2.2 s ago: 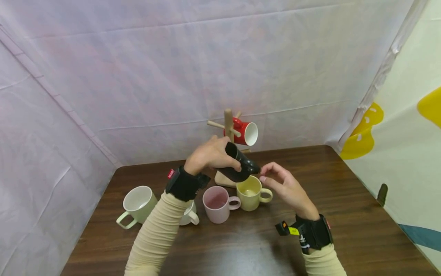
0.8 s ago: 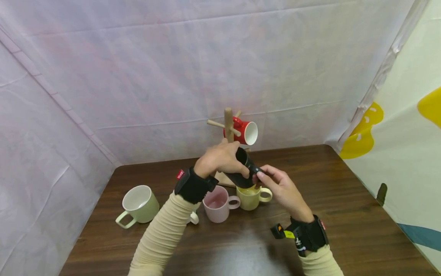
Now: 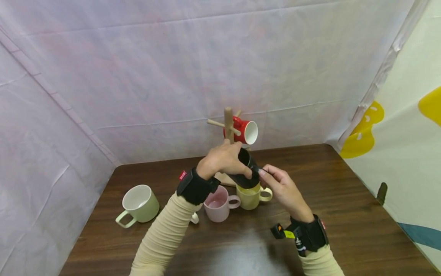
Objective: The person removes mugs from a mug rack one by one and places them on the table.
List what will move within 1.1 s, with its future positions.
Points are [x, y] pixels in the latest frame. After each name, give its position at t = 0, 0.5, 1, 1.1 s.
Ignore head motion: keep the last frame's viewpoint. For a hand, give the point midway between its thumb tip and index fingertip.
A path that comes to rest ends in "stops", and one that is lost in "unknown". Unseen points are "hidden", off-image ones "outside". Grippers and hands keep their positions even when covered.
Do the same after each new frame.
right hand: [259, 176] [261, 172] [267, 169] [268, 169]

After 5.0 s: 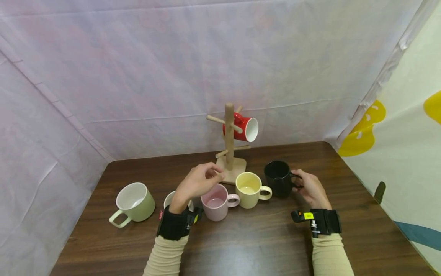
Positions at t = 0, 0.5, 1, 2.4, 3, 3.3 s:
left hand: [222, 174] [221, 174] [221, 173] [218, 167] [216, 158] [217, 156]
right hand: [290, 173] [296, 178] [297, 181] [297, 179] [308, 174] [309, 171]

